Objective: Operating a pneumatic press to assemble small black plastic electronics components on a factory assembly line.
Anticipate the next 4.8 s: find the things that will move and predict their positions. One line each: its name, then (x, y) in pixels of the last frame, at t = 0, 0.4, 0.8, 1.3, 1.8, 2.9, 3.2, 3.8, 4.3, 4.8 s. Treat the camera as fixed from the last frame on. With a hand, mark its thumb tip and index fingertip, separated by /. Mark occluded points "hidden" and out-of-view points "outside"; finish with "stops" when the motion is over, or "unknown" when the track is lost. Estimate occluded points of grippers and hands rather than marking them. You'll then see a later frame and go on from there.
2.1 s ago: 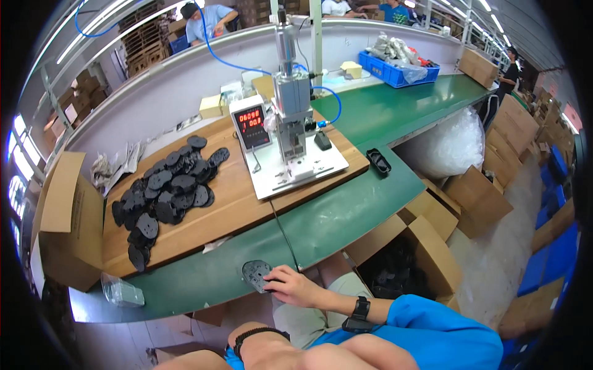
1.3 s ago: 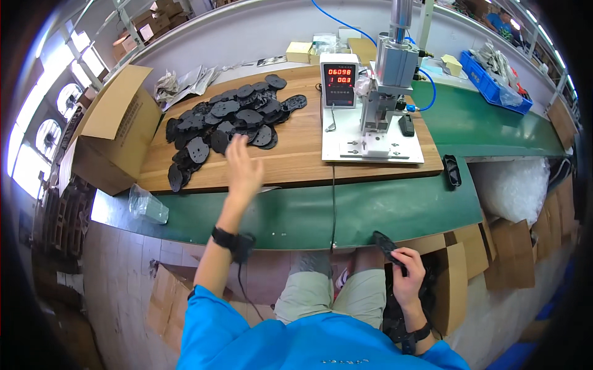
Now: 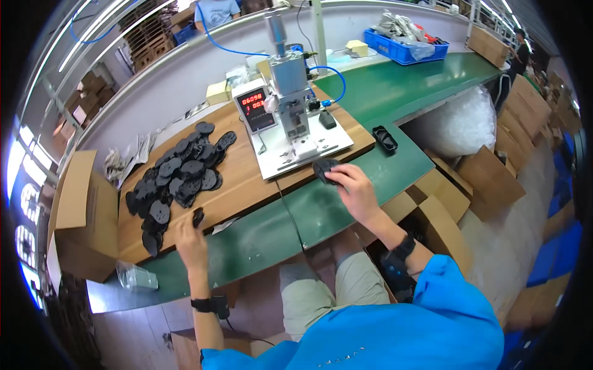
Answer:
black oval plastic plate: (327, 170) (304, 145) (304, 149) (303, 149) (303, 149) (302, 148) (302, 145) (414, 245) (408, 240) hidden
black oval plastic plate: (197, 218) (245, 209) (245, 204) (246, 203) (248, 201) (247, 199) (273, 169) (304, 146) stops
left hand: (198, 231)/(190, 217) (245, 228)/(241, 209) (250, 224)/(251, 206) (251, 223)/(252, 205) (250, 219)/(251, 202) (249, 221)/(250, 203) (269, 193)/(276, 170) (302, 165)/(309, 148) (297, 161)/(303, 148) (307, 161)/(303, 145)
right hand: (338, 187)/(329, 176) (312, 158)/(303, 149) (313, 160)/(305, 157) (308, 161)/(304, 160) (306, 161)/(303, 160) (305, 163)/(301, 160) (312, 153)/(306, 150) (414, 257)/(413, 246) (406, 260)/(404, 246) (324, 169)/(316, 150)

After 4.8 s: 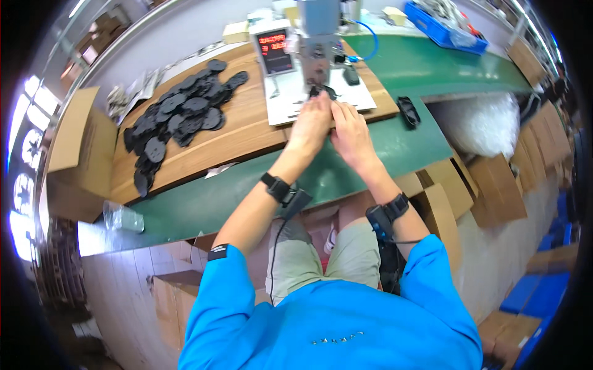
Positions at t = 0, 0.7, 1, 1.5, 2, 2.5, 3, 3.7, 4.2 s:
black oval plastic plate: (322, 94) (321, 101) (323, 102) (333, 101) (407, 237) (400, 252) hidden hidden hidden
black oval plastic plate: hidden hidden (215, 93) (259, 118) (317, 98) (320, 98) stops
left hand: (321, 115)/(321, 97) (207, 113)/(199, 107) (214, 109)/(212, 96) (261, 128)/(257, 115) (318, 113)/(325, 100) (318, 115)/(328, 100) (315, 115)/(320, 95) (200, 119)/(197, 107) (224, 148)/(230, 138)
right hand: (339, 128)/(334, 105) (332, 118)/(323, 110) (332, 117)/(325, 112) (340, 120)/(336, 107) (406, 239)/(408, 229) (398, 256)/(401, 248) (351, 158)/(350, 134) (330, 114)/(323, 105) (330, 114)/(324, 105)

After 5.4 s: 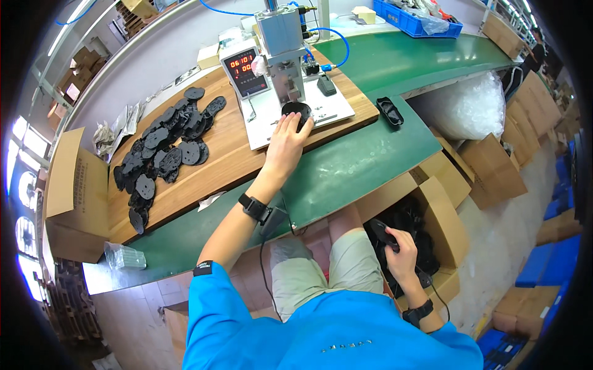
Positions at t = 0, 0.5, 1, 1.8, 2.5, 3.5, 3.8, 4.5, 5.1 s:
black oval plastic plate: (384, 234) (396, 261) hidden hidden hidden hidden hidden hidden hidden
black oval plastic plate: (296, 116) (301, 116) (301, 112) (301, 117) (298, 117) (398, 251) hidden hidden hidden
black oval plastic plate: hidden hidden hidden (174, 166) (189, 154) (299, 112) stops
left hand: (293, 136)/(309, 117) (299, 137)/(311, 119) (299, 136)/(311, 102) (173, 183)/(173, 165) (187, 170)/(189, 156) (298, 129)/(304, 115) (297, 132)/(302, 114) (260, 150)/(252, 125) (186, 170)/(162, 154)
right hand: (391, 246)/(390, 230) (399, 257)/(401, 246) (320, 140)/(311, 117) (309, 134)/(299, 122) (304, 129)/(297, 125) (400, 254)/(401, 245) (388, 223)/(387, 216) (313, 131)/(305, 120) (313, 131)/(305, 122)

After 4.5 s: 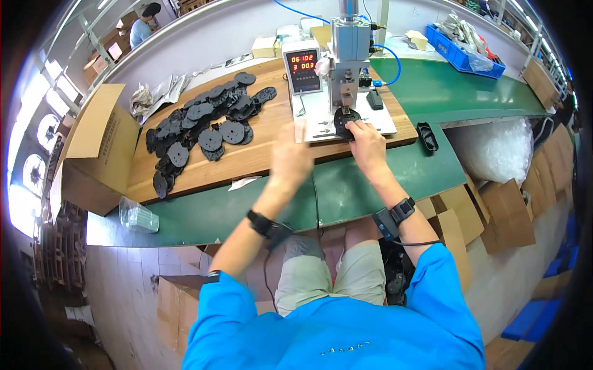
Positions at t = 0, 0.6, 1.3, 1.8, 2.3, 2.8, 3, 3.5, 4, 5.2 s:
black oval plastic plate: (347, 123) (346, 122) (345, 122) (328, 162) (359, 174) (353, 159) (354, 162) (385, 178) (384, 178) hidden
black oval plastic plate: hidden hidden hidden (236, 124) (288, 144) (277, 142) (276, 143) (340, 126) (345, 119) (343, 121)
left hand: (301, 145)/(299, 120) (220, 150)/(198, 129) (203, 147)/(196, 128) (236, 130)/(234, 119) (287, 163)/(292, 147) (273, 156)/(276, 142) (273, 156)/(274, 141) (332, 145)/(345, 128) (341, 137)/(353, 119) (340, 139)/(346, 117)
right hand: (353, 139)/(348, 127) (354, 139)/(348, 128) (352, 134)/(346, 127) (338, 181)/(332, 163) (366, 191)/(361, 175) (361, 177)/(354, 162) (362, 180)/(355, 166) (387, 195)/(385, 181) (386, 197)/(384, 182) (375, 177)/(375, 155)

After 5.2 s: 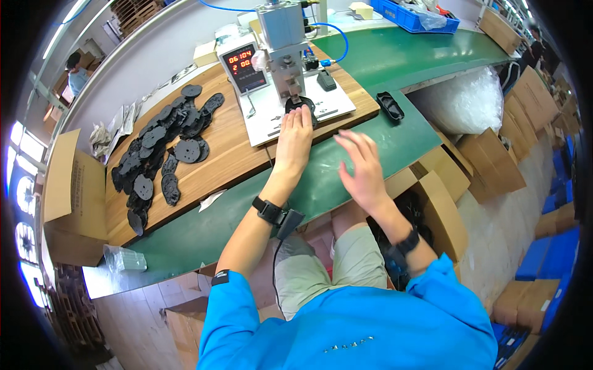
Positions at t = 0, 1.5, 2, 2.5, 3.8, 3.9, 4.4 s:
black oval plastic plate: (300, 110) (301, 111) (307, 169) (314, 165) (407, 244) stops
black oval plastic plate: (170, 190) (231, 149) (231, 156) hidden (297, 118) (301, 115) (302, 107)
left hand: (301, 130)/(302, 106) (250, 159)/(243, 144) (295, 157)/(293, 161) (250, 119)/(249, 111) (288, 143)/(301, 121) (293, 139)/(304, 119) (302, 130)/(308, 110)
right hand: (345, 163)/(340, 139) (313, 124)/(305, 116) (327, 185)/(314, 178) (330, 182)/(321, 171) (405, 241)/(408, 236) (405, 243)/(408, 238) (402, 244)/(404, 239)

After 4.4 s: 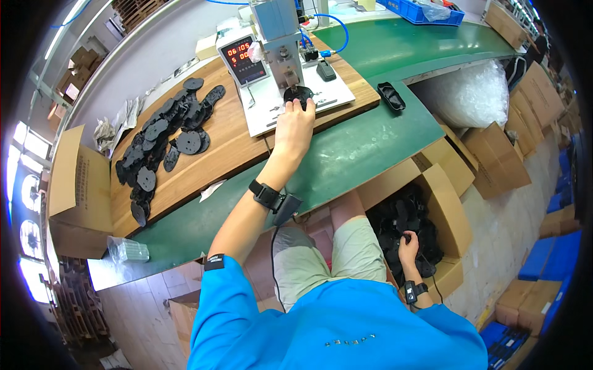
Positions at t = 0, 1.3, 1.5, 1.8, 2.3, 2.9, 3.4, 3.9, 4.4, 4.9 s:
black oval plastic plate: (298, 98) (398, 214) hidden hidden hidden hidden hidden hidden hidden hidden
black oval plastic plate: (170, 159) (170, 159) (170, 159) (177, 163) (179, 170) (182, 170) (183, 170) (184, 170) (183, 174) (171, 176)
black oval plastic plate: (188, 142) (188, 142) (188, 142) (188, 142) (193, 148) (294, 106) (297, 101) stops
left hand: (300, 120)/(305, 101) (284, 212)/(295, 197) (189, 174)/(178, 155) (194, 172)/(182, 160) (199, 179)/(186, 170) (197, 181)/(190, 171) (196, 182)/(189, 171) (196, 182)/(189, 172) (188, 181)/(179, 174) (171, 183)/(161, 179)
right hand: (403, 237)/(406, 232) (402, 212)/(400, 209) (404, 224)/(397, 225) (279, 213)/(274, 202) (209, 155)/(181, 140) (313, 121)/(299, 111) (313, 116)/(300, 106) (315, 118)/(301, 109) stops

